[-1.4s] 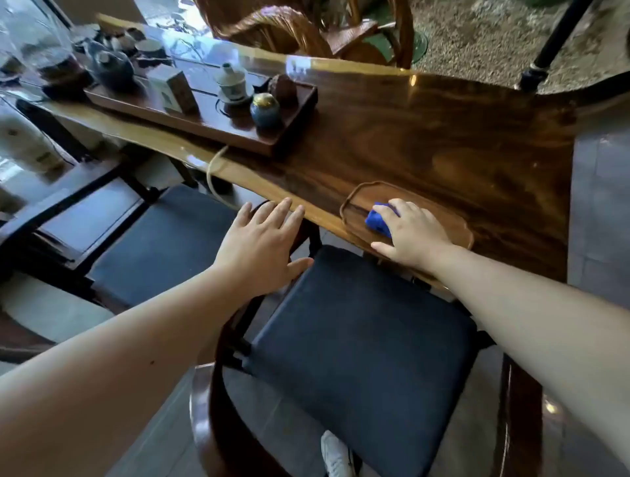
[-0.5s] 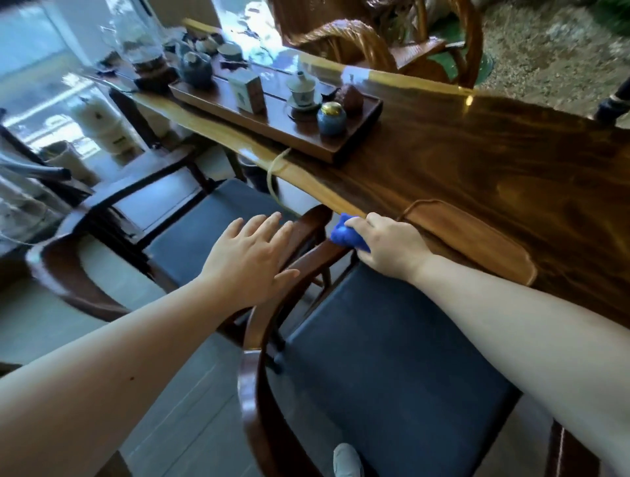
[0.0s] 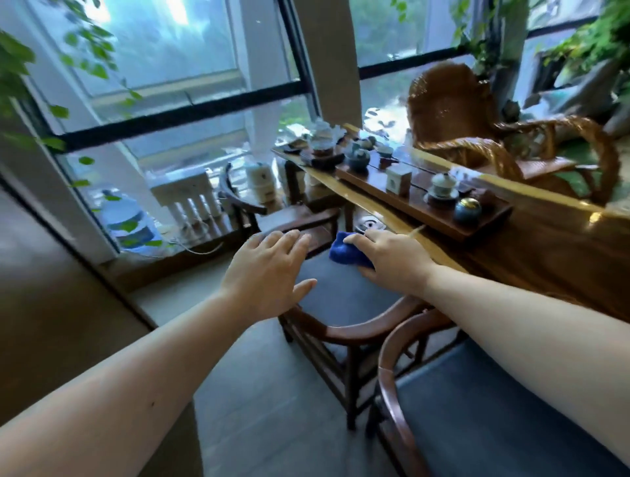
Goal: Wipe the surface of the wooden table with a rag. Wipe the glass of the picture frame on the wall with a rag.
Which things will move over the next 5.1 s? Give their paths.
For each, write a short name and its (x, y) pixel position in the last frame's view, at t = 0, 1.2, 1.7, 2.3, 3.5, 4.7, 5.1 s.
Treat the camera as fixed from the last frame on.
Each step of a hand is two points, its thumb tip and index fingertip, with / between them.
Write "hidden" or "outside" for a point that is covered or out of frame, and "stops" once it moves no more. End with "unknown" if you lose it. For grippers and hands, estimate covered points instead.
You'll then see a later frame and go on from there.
blue rag: (348, 251) outside hidden hidden hidden hidden hidden
right hand: (358, 263)/(349, 235) outside unknown

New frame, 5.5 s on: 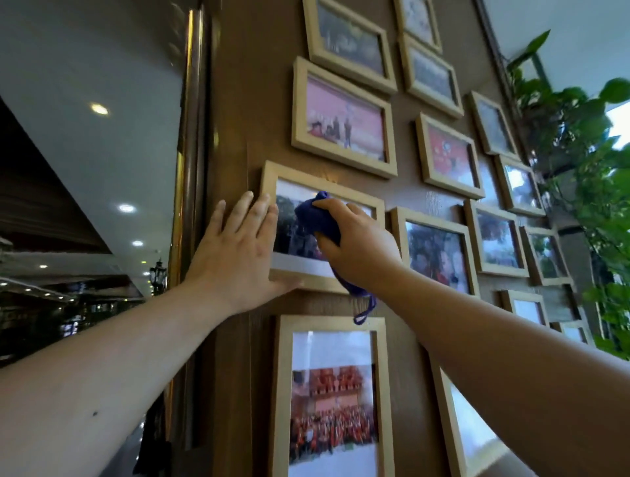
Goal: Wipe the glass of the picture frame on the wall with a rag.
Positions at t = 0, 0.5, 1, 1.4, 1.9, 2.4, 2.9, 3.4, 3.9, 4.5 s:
blue rag: (318, 219) (348, 219) (294, 228) (369, 249) (309, 256) (405, 248) (439, 247) (420, 237) (462, 243) (431, 254)
left hand: (309, 276)/(274, 199) (306, 281)/(267, 214) (306, 280)/(264, 210) (305, 282)/(263, 211) (306, 280)/(264, 210) (359, 270)/(332, 203) (426, 288)/(406, 238) (437, 292)/(406, 237) stops
right hand: (318, 232)/(317, 198) (348, 225)/(348, 200) (292, 248)/(287, 211) (372, 263)/(368, 233) (311, 278)/(297, 248) (408, 265)/(399, 235) (441, 259)/(435, 235) (420, 252)/(419, 224) (464, 252)/(461, 231) (434, 270)/(429, 245)

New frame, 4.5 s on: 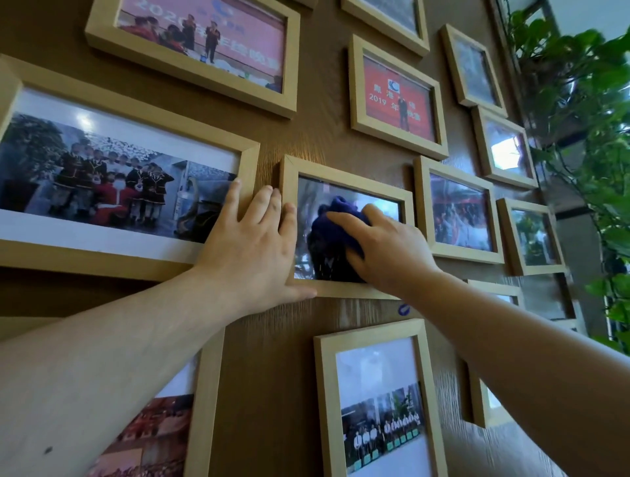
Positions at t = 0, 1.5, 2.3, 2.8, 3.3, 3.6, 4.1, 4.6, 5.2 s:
blue rag: (340, 225) (431, 358) (359, 382) (389, 402) (412, 432) (387, 457) outside outside outside
left hand: (324, 284)/(291, 193) (338, 393)/(328, 300) (342, 408)/(347, 326) (345, 409)/(348, 328) (344, 410)/(349, 329) (345, 411)/(348, 330) (344, 410)/(348, 330) (344, 410)/(348, 329) outside
right hand: (343, 249)/(336, 212) (423, 366)/(425, 329) (359, 418)/(352, 367) (385, 433)/(379, 382) (406, 456)/(399, 404) outside/(377, 433) outside outside/(428, 469) outside

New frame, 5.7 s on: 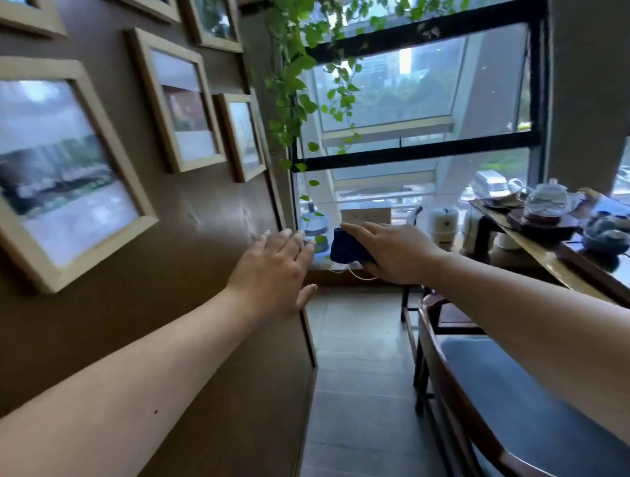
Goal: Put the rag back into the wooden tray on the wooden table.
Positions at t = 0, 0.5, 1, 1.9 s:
blue rag: (348, 247) (505, 291) outside outside
left hand: (319, 285)/(311, 236) (461, 304)/(463, 256) outside outside
right hand: (360, 258)/(344, 220) (516, 308)/(504, 264) outside outside

